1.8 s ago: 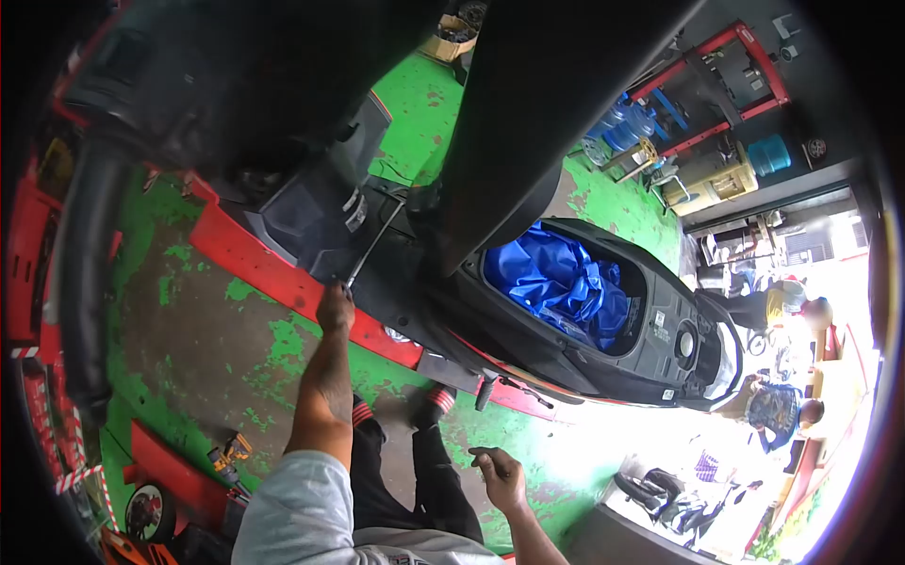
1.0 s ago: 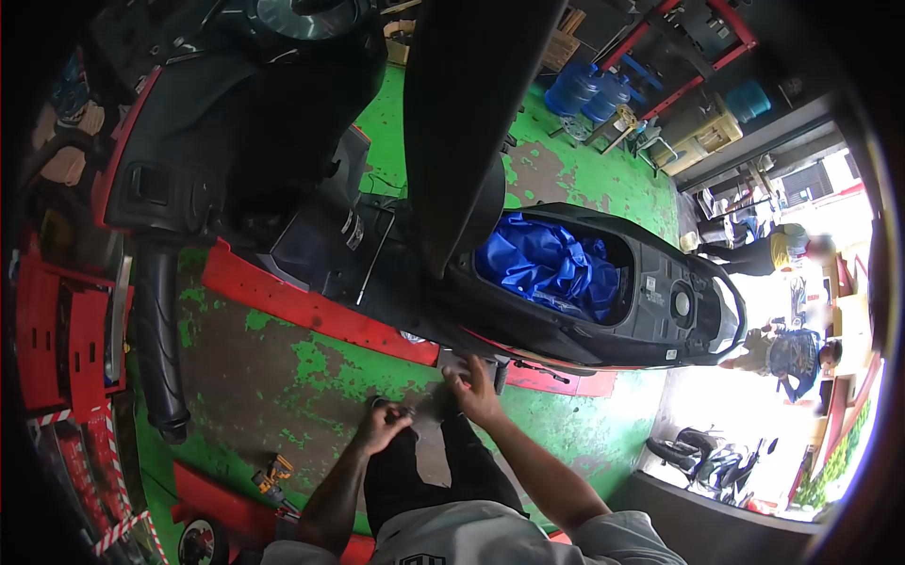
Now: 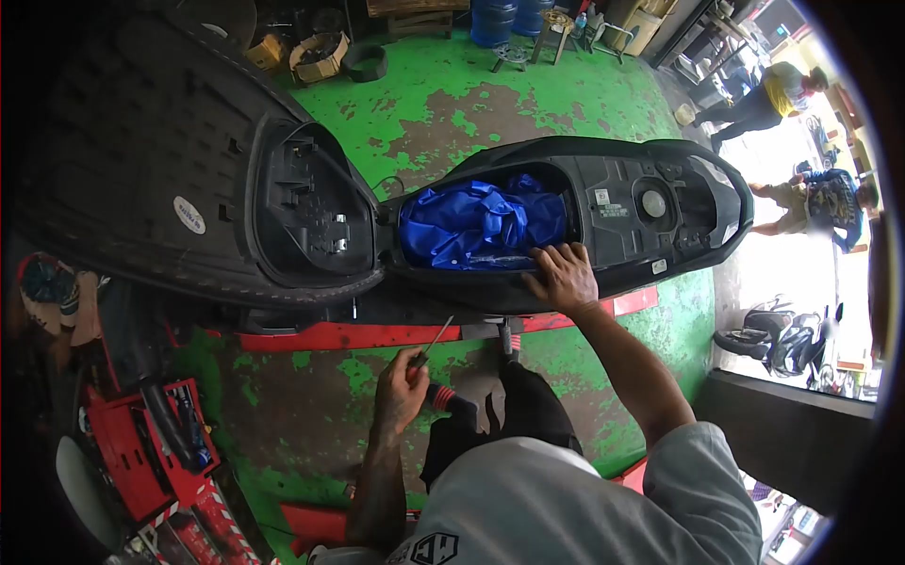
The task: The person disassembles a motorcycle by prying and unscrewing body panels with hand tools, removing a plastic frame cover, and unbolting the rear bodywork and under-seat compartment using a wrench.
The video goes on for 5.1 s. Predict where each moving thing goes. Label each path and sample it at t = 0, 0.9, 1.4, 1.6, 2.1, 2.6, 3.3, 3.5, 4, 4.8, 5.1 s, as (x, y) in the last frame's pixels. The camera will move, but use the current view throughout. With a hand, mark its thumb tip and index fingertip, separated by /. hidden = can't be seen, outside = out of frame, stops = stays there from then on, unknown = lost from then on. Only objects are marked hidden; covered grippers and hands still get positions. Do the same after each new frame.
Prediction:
long black-handled screwdriver: (428, 346) hidden hidden (370, 370) (496, 293) (500, 278) hidden hidden hidden hidden (513, 258)
left hand: (422, 365)/(412, 352) (375, 291)/(372, 290) (359, 313)/(352, 311) (375, 381)/(364, 378) (475, 315)/(471, 288) (481, 297)/(480, 265) (503, 278)/(500, 269) (499, 297)/(485, 285) (509, 268)/(482, 265) (516, 261)/(485, 259) (535, 272)/(525, 226)
right hand: (528, 275)/(536, 254) (528, 281)/(535, 265) (525, 278)/(535, 264) (526, 281)/(532, 262) (511, 290)/(494, 278) (515, 288)/(492, 276) (511, 284)/(497, 273) (498, 287)/(492, 274) (491, 281)/(494, 274) (501, 281)/(494, 275) (502, 287)/(484, 282)

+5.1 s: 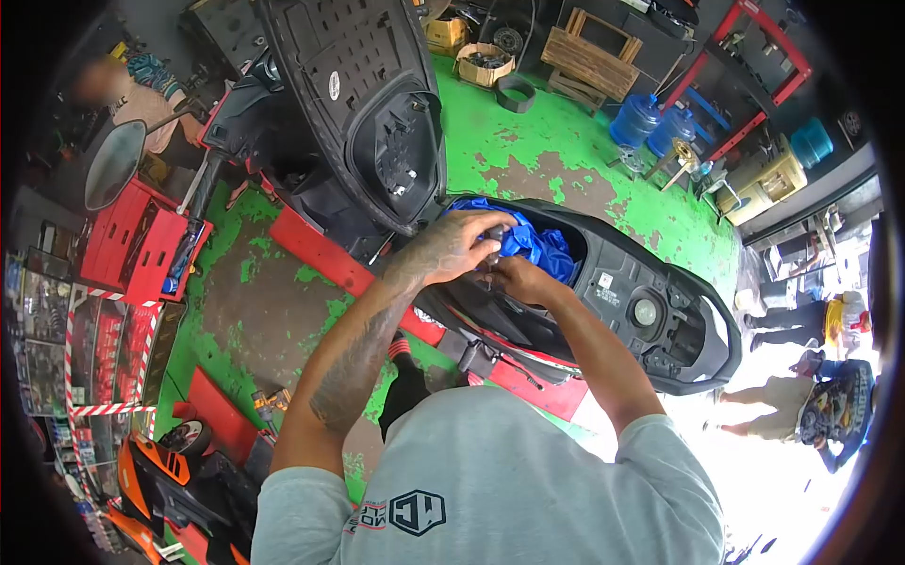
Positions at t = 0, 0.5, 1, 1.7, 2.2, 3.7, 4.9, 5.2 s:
long black-handled screwdriver: (496, 243) (464, 249) (394, 297) (390, 282) (507, 137) hidden (545, 161) (546, 162)
left hand: (505, 263)/(517, 229) (463, 250)/(474, 216) (372, 303)/(360, 276) (355, 256)/(371, 260) (496, 101)/(497, 127) (548, 130)/(541, 151) (538, 129)/(539, 159) (539, 132)/(540, 163)
right hand: (485, 285)/(475, 275) (491, 286)/(483, 276) (485, 293)/(485, 286) (552, 182)/(544, 184) (541, 195)/(529, 185) (547, 189)/(540, 190) (554, 210)/(535, 198) (553, 210)/(538, 201)

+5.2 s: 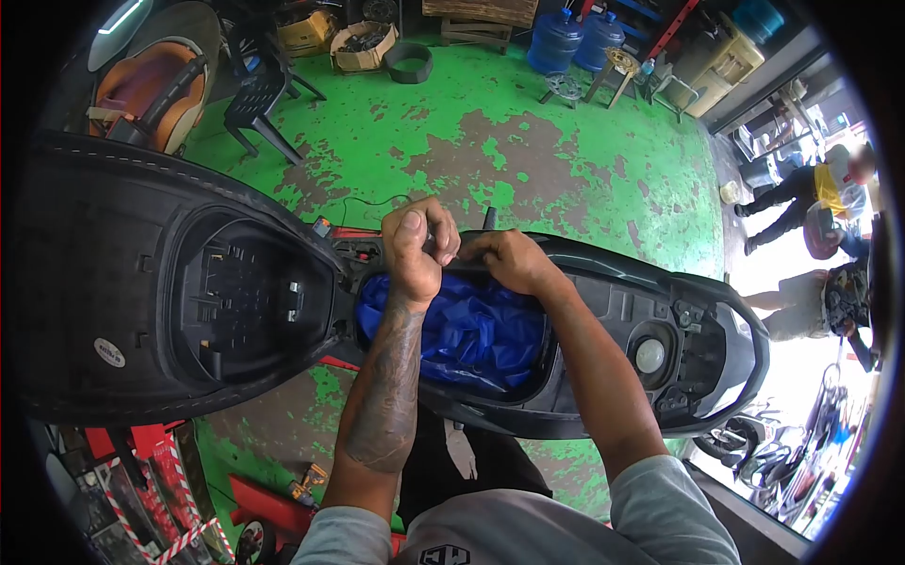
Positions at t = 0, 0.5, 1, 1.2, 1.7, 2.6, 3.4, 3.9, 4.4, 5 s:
long black-handled screwdriver: (444, 251) (450, 252) (438, 261) (434, 265) (424, 272) hidden (446, 245) (473, 228) (455, 229) (469, 217)
left hand: (410, 208)/(437, 244) (420, 216)/(441, 251) (395, 208)/(421, 223) (438, 211)/(446, 185) (458, 208)/(445, 243) (460, 225)/(441, 267) (396, 221)/(436, 229) (444, 223)/(436, 263) (389, 202)/(433, 213) (417, 204)/(429, 245)
right hand: (491, 261)/(465, 253) (490, 262)/(465, 256) (488, 262)/(465, 255) (480, 261)/(470, 250) (472, 259)/(474, 256) (464, 286)/(464, 255) (475, 275)/(473, 251) unknown

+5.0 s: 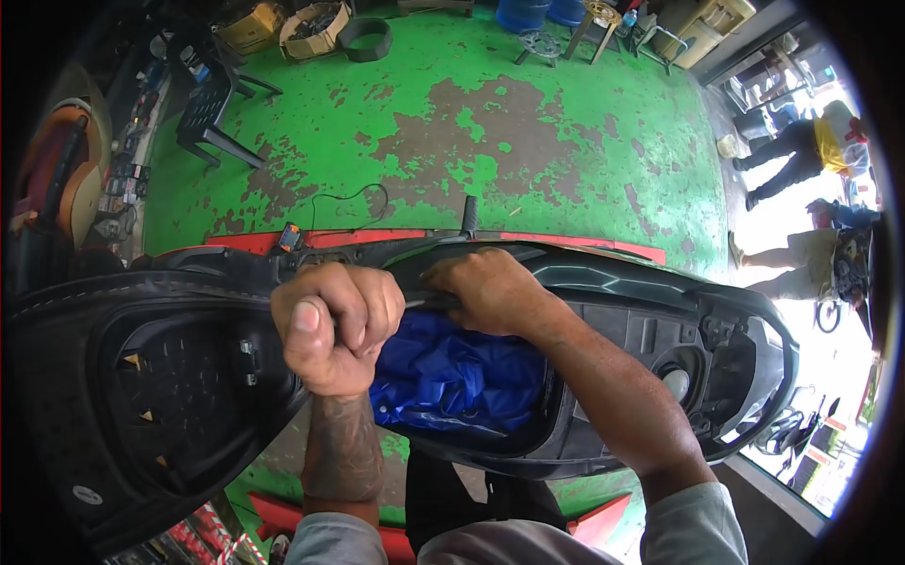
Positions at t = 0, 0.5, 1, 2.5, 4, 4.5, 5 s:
long black-handled screwdriver: (410, 302) (403, 338) (417, 315) (449, 342) (392, 318) (403, 326) (386, 349)
left hand: (304, 323)/(358, 346) (357, 379)/(385, 275) (350, 325)/(368, 351) (386, 360)/(399, 338) (355, 328)/(344, 274) (373, 326)/(353, 297) (366, 338)/(341, 345)
right hand: (461, 312)/(436, 284) (457, 312)/(434, 284) (456, 311)/(437, 283) (460, 307)/(439, 288) (459, 309)/(439, 285) (452, 296)/(430, 291) (449, 288)/(431, 286)

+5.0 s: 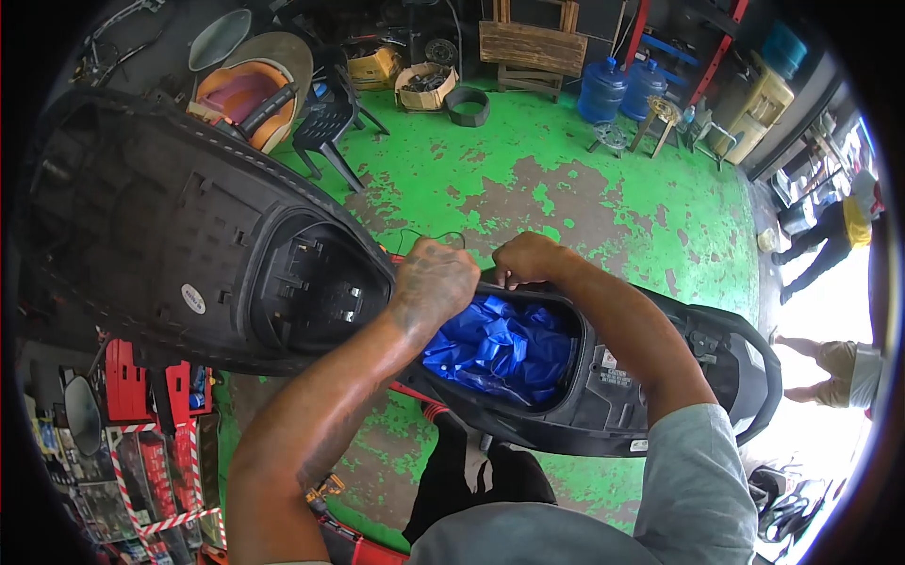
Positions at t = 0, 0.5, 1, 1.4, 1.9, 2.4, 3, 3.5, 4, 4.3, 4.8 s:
long black-handled screwdriver: (481, 284) (377, 462) (391, 518) (386, 503) (390, 517) stops
left hand: (472, 273)/(454, 276) (363, 466)/(359, 474) (377, 522)/(384, 531) (373, 509)/(382, 517) (379, 521)/(389, 529) (382, 517)/(391, 527) (384, 518)/(395, 526) (383, 523)/(394, 531) (405, 531)/(401, 522) (384, 525)/(392, 527) (390, 527)/(395, 528)
right hand: (515, 285)/(503, 283) (513, 289)/(502, 286) (513, 290)/(504, 287) (515, 288)/(505, 286) (512, 288)/(502, 286) (512, 286)/(504, 285) (511, 287)/(504, 283) (514, 288)/(503, 285) (510, 281)/(518, 270) stops

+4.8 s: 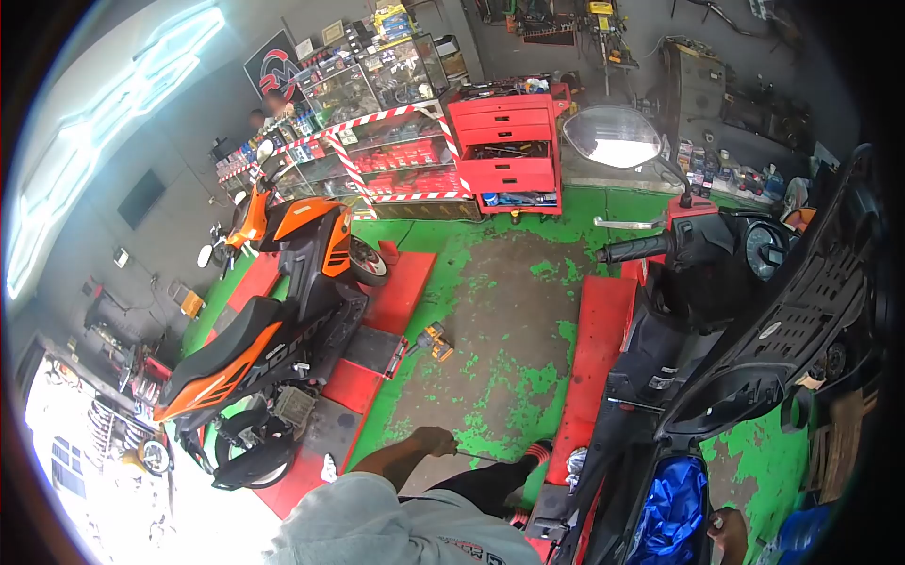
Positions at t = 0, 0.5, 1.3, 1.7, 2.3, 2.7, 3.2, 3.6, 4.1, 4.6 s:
long black-handled screwdriver: (465, 453) (463, 433) (460, 406) (394, 440) (519, 397) (592, 424) (604, 358) (600, 370) (593, 386) hidden
left hand: (457, 449)/(450, 450) (447, 455)/(452, 451) (447, 401)/(443, 413) (385, 445)/(383, 439) (508, 404)/(501, 402) (576, 430)/(573, 423) (590, 359)/(586, 347) (584, 367)/(583, 355) (581, 387)/(581, 381) (623, 428)/(632, 423)
right hand: (713, 528)/(716, 523) (709, 480)/(699, 489) (589, 422)/(586, 419) (634, 392)/(631, 393) (603, 509)/(615, 509) (601, 540)/(621, 546) (615, 514)/(624, 539) (604, 534)/(620, 542) (599, 537)/(619, 538) (596, 521)/(629, 537)

